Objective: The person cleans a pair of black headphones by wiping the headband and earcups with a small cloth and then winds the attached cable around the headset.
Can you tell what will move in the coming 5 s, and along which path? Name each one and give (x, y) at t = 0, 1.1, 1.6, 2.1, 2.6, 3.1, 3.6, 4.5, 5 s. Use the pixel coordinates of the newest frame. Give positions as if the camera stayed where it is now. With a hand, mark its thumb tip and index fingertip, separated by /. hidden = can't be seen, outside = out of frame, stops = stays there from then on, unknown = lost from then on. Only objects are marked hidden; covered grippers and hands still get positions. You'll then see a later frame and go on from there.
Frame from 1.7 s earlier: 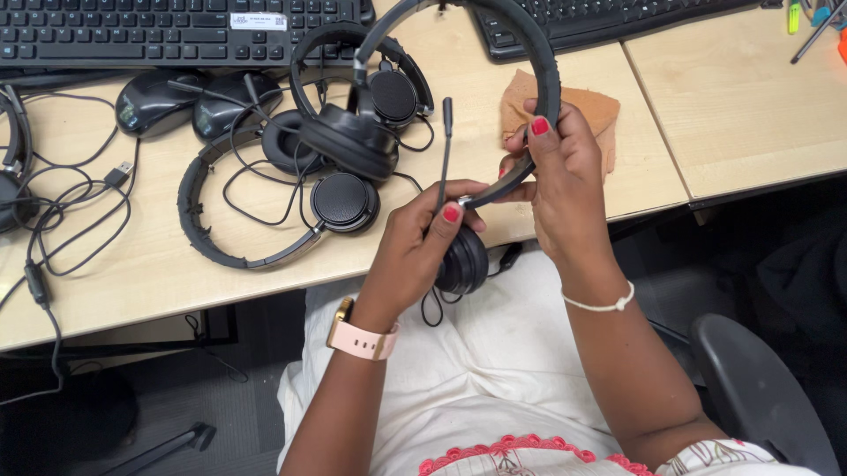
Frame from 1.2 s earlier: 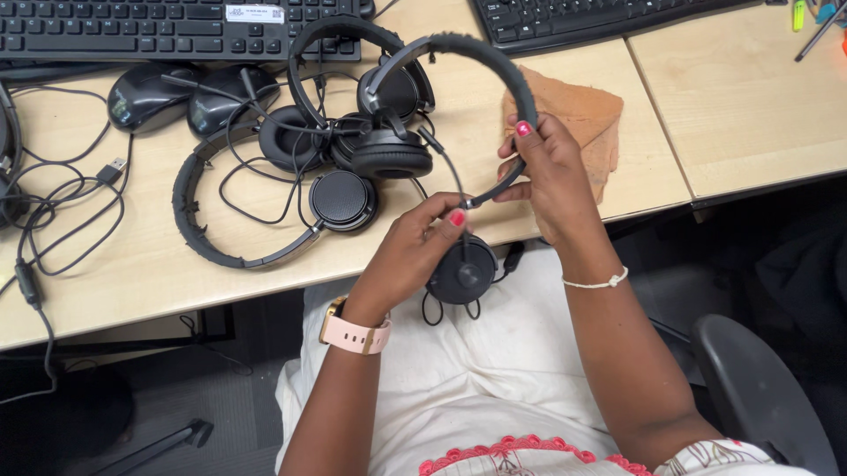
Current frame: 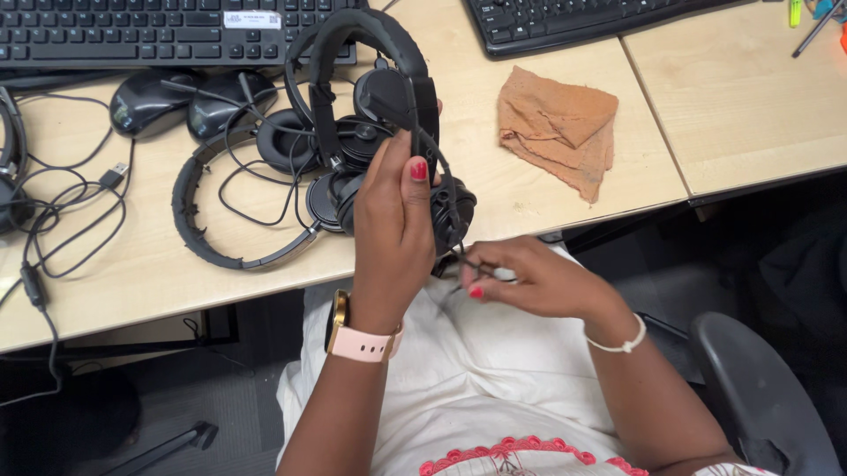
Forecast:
black headset with boom microphone and cable: (390, 139) (433, 184) (474, 238) (458, 278) (246, 183) (304, 184) (374, 165) (388, 127) (393, 124)
left hand: (420, 154)/(426, 122) (393, 171)/(425, 162) (455, 219)/(477, 208) (422, 248)/(454, 251) (105, 208)/(169, 190) (178, 188)/(246, 169) (284, 159)/(341, 137) (329, 112)/(358, 86) (339, 108)/(365, 86)
right hand: (475, 293)/(471, 283) (609, 209)/(604, 198) (588, 242)/(615, 215) (558, 258)/(575, 193) (772, 134)/(783, 126) (724, 54)/(740, 21) (489, 26)/outside (604, 168)/(608, 172) outside

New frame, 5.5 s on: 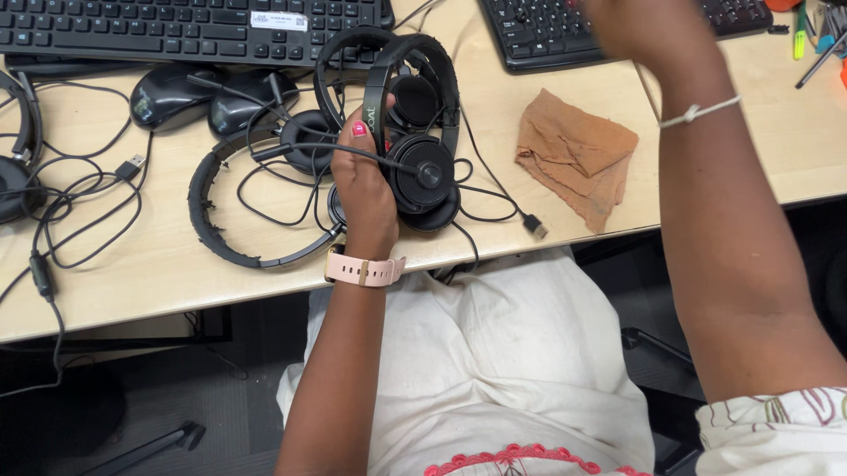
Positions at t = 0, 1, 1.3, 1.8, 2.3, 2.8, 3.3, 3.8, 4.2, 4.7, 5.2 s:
black headset with boom microphone and cable: (413, 138) (416, 140) (432, 148) (442, 155) (451, 159) (491, 178) (509, 169) (529, 205) (445, 167) (458, 158) (472, 158)
left hand: (361, 120)/(388, 100) (363, 126)/(391, 106) (386, 135)/(418, 119) (409, 151)/(442, 146) (411, 150)/(448, 148) (449, 158)/(487, 161) (434, 154)/(473, 147) (461, 187)/(505, 193) (351, 164)/(389, 154) (389, 156)/(426, 143) (411, 157)/(447, 158)
right hand: (581, 22)/(592, 15) (533, 194)/(542, 195) (606, 31)/(625, 13) (444, 151)/(421, 53) (461, 146)/(479, 84) (537, 111)/(519, 103) (497, 155)/(518, 94) (500, 174)/(497, 102) (615, 148)/(611, 137) (543, 260)/(536, 258) (602, 221)/(622, 218)

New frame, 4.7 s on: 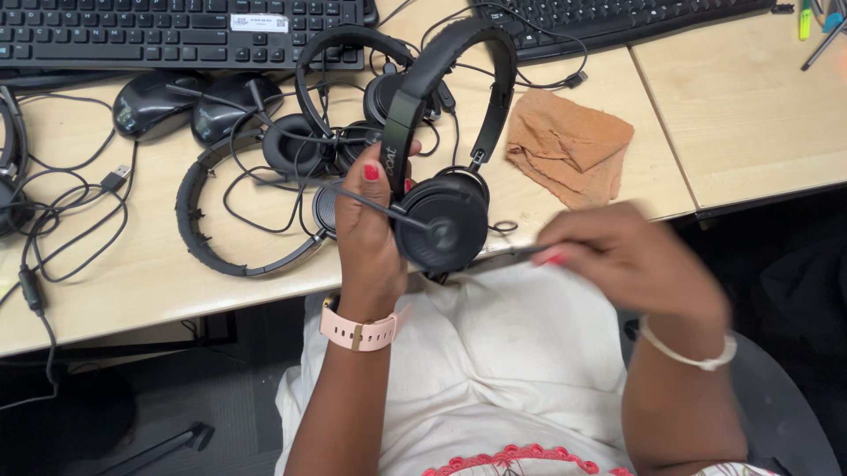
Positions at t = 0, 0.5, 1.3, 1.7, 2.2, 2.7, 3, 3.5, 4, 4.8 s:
black headset with boom microphone and cable: (443, 159) (457, 158) (468, 191) (516, 257) (501, 209) (491, 195) (493, 198) (496, 195) (461, 173) (440, 174)
left hand: (371, 160)/(410, 144) (393, 160)/(432, 158) (415, 179)/(455, 180) (476, 222)/(513, 237) (429, 181)/(472, 196) (415, 178)/(456, 186) (419, 180)/(460, 187) (424, 178)/(463, 185) (387, 171)/(421, 166) (363, 178)/(391, 173)
right hand: (536, 260)/(529, 258) (596, 219)/(616, 214) (728, 76)/(735, 71) (499, 130)/(459, 103) (561, 187)/(553, 164) (464, 202)/(479, 165) (461, 176)/(499, 91) (445, 187)/(433, 137) (473, 237)/(469, 218) (568, 373)/(555, 332)

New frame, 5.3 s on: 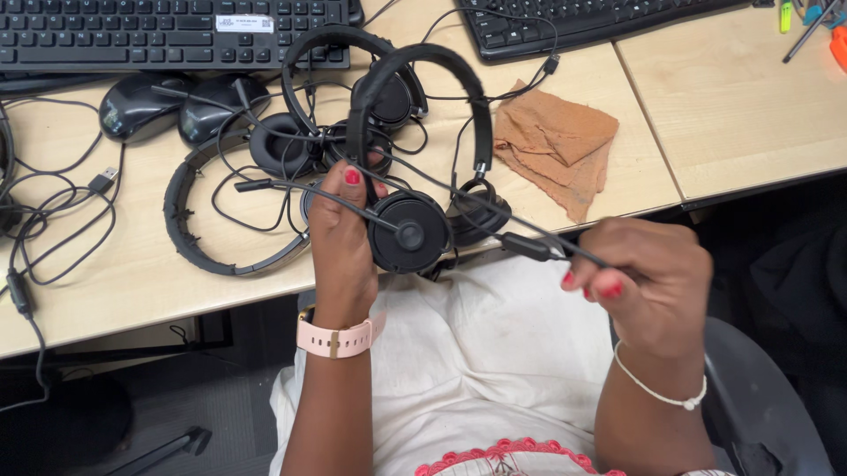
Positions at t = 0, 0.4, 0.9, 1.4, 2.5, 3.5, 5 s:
black headset with boom microphone and cable: (423, 169) (390, 168) (409, 175) (396, 170) (399, 171) (458, 198) (467, 258)
left hand: (351, 169)/(378, 163) (326, 167)/(336, 141) (354, 181)/(363, 151) (319, 176)/(335, 142) (338, 183)/(348, 144) (427, 214)/(439, 182) (456, 247)/(474, 227)
right hand: (590, 288)/(573, 281) (577, 355)/(537, 284) (573, 321)/(551, 313) (540, 295)/(524, 299) (709, 292)/(672, 273) (507, 118)/(524, 72) (530, 250)/(537, 215)

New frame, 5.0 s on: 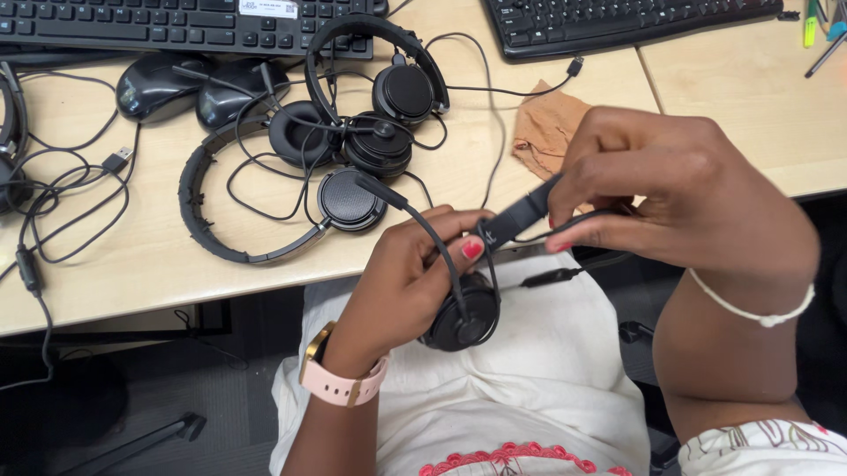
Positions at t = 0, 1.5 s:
black headset with boom microphone and cable: (490, 258) (510, 312)
left hand: (479, 246)/(497, 226) (460, 293)/(506, 283)
right hand: (557, 253)/(567, 218) (496, 282)/(467, 252)

